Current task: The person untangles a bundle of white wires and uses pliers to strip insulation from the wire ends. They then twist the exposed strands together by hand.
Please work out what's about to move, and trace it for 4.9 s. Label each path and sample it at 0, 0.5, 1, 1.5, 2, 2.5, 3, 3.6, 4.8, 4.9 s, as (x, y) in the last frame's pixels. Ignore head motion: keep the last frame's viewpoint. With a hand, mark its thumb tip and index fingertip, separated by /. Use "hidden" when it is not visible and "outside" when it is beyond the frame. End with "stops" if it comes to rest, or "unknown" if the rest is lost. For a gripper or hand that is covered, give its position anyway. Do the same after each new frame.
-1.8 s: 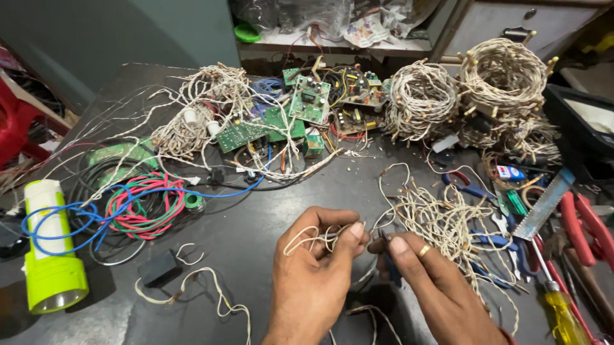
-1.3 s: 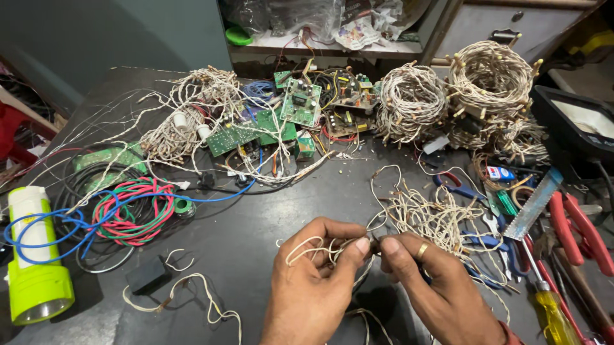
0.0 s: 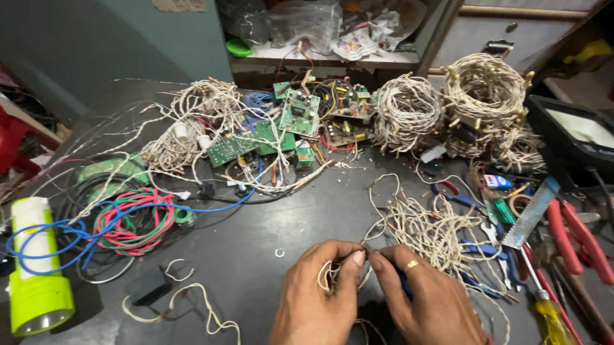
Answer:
tangled bundle of white wires: (424, 233) (427, 230) (427, 235) (427, 229) (427, 230) (426, 230) (430, 235) (433, 238) (354, 226) (355, 224)
small blue-handled wire cutters: (399, 278) (401, 272) (483, 239) (411, 278) (410, 280) (404, 295) (454, 303) (513, 312) stops
scissors with blue and red handles: (460, 199) (460, 199) (460, 199) (460, 199) (460, 199) (460, 199) (460, 199) (460, 199) (460, 199) (452, 186)
left hand: (357, 254)/(356, 246) (354, 255)/(352, 246) (353, 247)/(348, 245) (359, 255)/(357, 248) (363, 254)/(364, 251) (348, 254)/(351, 249) (351, 249)/(351, 238) (361, 253)/(356, 242) (349, 248)/(344, 238) (350, 246)/(345, 238)
right hand: (379, 266)/(378, 251) (384, 268)/(387, 254) (476, 240)/(491, 234) (382, 266)/(380, 258) (380, 263)/(384, 251) (406, 277)/(393, 260) (519, 273)/(535, 272) (505, 258)/(507, 246) (467, 209)/(459, 178) (452, 203)/(451, 179)

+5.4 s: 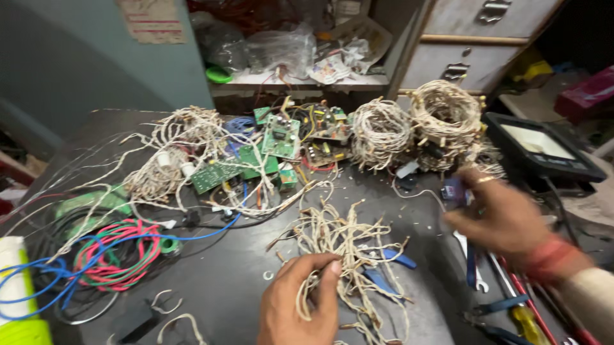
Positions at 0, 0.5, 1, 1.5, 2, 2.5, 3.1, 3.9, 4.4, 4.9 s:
tangled bundle of white wires: (336, 247) (337, 243) (334, 247) (345, 245) (340, 244) (337, 242) (340, 241) (341, 240) (343, 248) (348, 245)
scissors with blue and red handles: (454, 195) (452, 254) (433, 257) (493, 261) (396, 280) (324, 287) (321, 285) (322, 284) (456, 228) (434, 244)
left hand: (333, 266)/(332, 255) (330, 263)/(329, 252) (335, 265)/(329, 256) (335, 260)/(328, 254) (321, 250)/(315, 244) (301, 260)/(297, 253) (302, 266)/(296, 259) (303, 264)/(299, 254) (299, 247)/(298, 241) (322, 265)/(323, 250)
right hand: (443, 216)/(457, 184) (456, 291)/(450, 268) (451, 294)/(447, 253) (489, 276)/(491, 249) (397, 296)/(400, 280) (338, 328)/(333, 290) (323, 336)/(330, 284) (320, 326)/(323, 279) (457, 256)/(483, 238) (463, 253)/(472, 240)

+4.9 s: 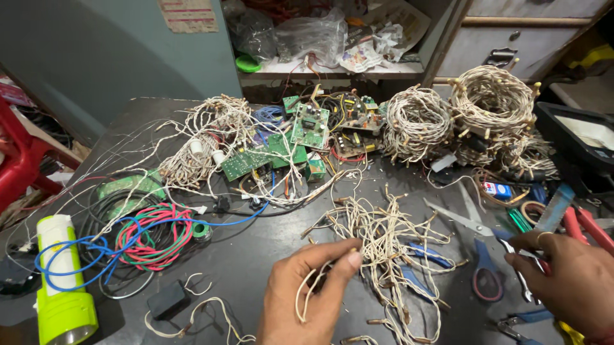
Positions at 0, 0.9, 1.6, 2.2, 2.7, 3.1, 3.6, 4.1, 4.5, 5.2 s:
tangled bundle of white wires: (384, 240) (377, 231) (375, 229) (375, 230) (376, 230) (378, 233) (375, 234) stops
left hand: (356, 258)/(356, 242) (386, 282)/(385, 262) (376, 265)/(381, 253) (378, 269)/(381, 255) (385, 271)/(383, 266) (372, 262)/(374, 254) (376, 267)/(374, 256) (377, 268)/(375, 256) (378, 268)/(376, 256) (382, 271)/(383, 256)
right hand: (506, 255)/(516, 242) (408, 268)/(397, 258) (419, 254)/(407, 246) (400, 271)/(386, 256) (403, 271)/(400, 258) (424, 256)/(422, 231) (417, 263)/(405, 247) (415, 263)/(405, 250) (413, 264)/(403, 251) (408, 271)/(406, 248)

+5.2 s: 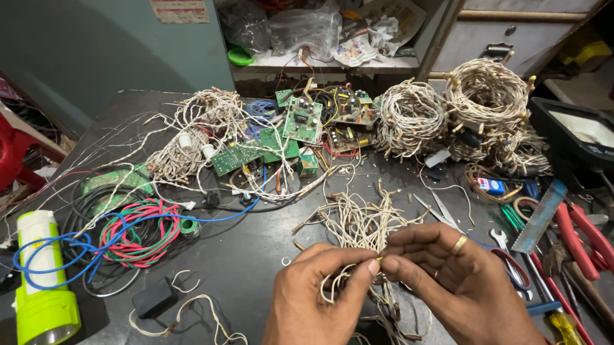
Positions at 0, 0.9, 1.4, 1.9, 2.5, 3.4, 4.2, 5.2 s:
tangled bundle of white wires: (363, 230) (361, 231) (359, 232) (376, 235) (375, 236) (369, 236) (372, 236) (371, 231)
blue-handled wire stripper: (419, 279) (419, 279) (419, 279) (419, 279) (419, 279) (419, 279) (452, 237) (597, 129)
left hand: (372, 267)/(373, 252) (374, 271)/(369, 257) (377, 272)/(376, 261) (356, 258)/(354, 248) (353, 253)/(350, 246) (357, 248)/(352, 246) (350, 250)/(350, 242) (344, 248)/(344, 240)
right hand: (399, 267)/(398, 244) (399, 273)/(408, 229) (399, 274)/(414, 234) (494, 259)/(499, 259) (414, 269)/(427, 232) (427, 239)/(441, 206) (450, 245)/(461, 235) outside/(592, 166)

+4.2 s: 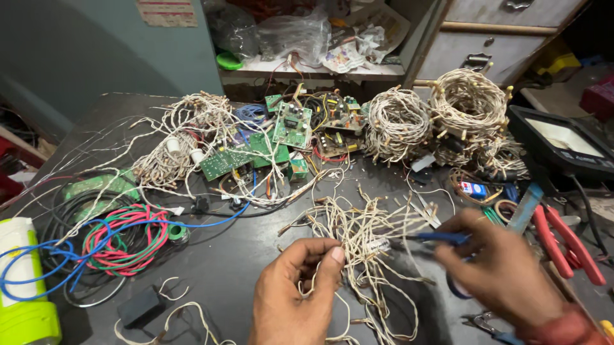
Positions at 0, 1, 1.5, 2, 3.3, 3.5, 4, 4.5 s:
tangled bundle of white wires: (360, 240) (359, 234) (344, 231) (359, 227) (349, 234) stops
blue-handled wire stripper: (436, 240) (556, 142) (377, 227) (351, 251) (410, 249) (420, 244) (390, 266) (377, 274)
left hand: (339, 254)/(338, 246) (333, 252)/(333, 244) (336, 251)/(336, 246) (331, 252)/(328, 247) (364, 268)/(362, 256) (350, 258)/(347, 248) (346, 255)/(343, 244) (351, 263)/(346, 250)
right hand: (434, 247)/(445, 237) (591, 179)/(563, 172) (434, 230)/(428, 220) (386, 262)/(384, 256) (384, 255)/(378, 247) (400, 276)/(397, 245) (381, 273)/(382, 234) (369, 278)/(370, 228)

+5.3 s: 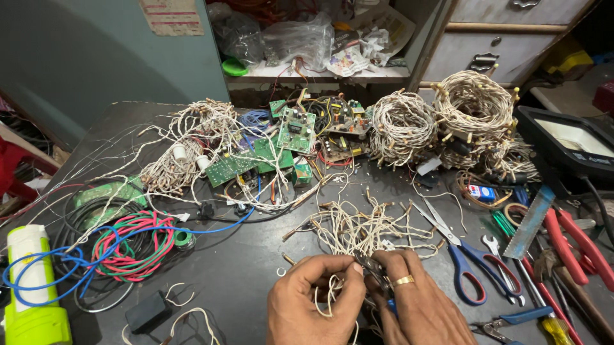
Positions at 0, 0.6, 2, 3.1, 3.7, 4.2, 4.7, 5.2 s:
blue-handled wire stripper: (380, 282) (380, 281) (465, 229) (417, 260) (414, 262) (385, 280) (380, 281) (378, 281)
left hand: (357, 271)/(350, 259) (354, 266)/(348, 257) (353, 271)/(350, 263) (342, 255)/(342, 258) (353, 268)/(352, 255) (347, 263)/(347, 250) (350, 264)/(348, 255) (353, 269)/(353, 264)
right hand: (382, 296)/(376, 245) (368, 292)/(369, 251) (461, 218)/(452, 232) (384, 273)/(385, 274) (396, 263)/(393, 246) (369, 281)/(374, 238) (368, 281)/(372, 252) (369, 282)/(372, 257)

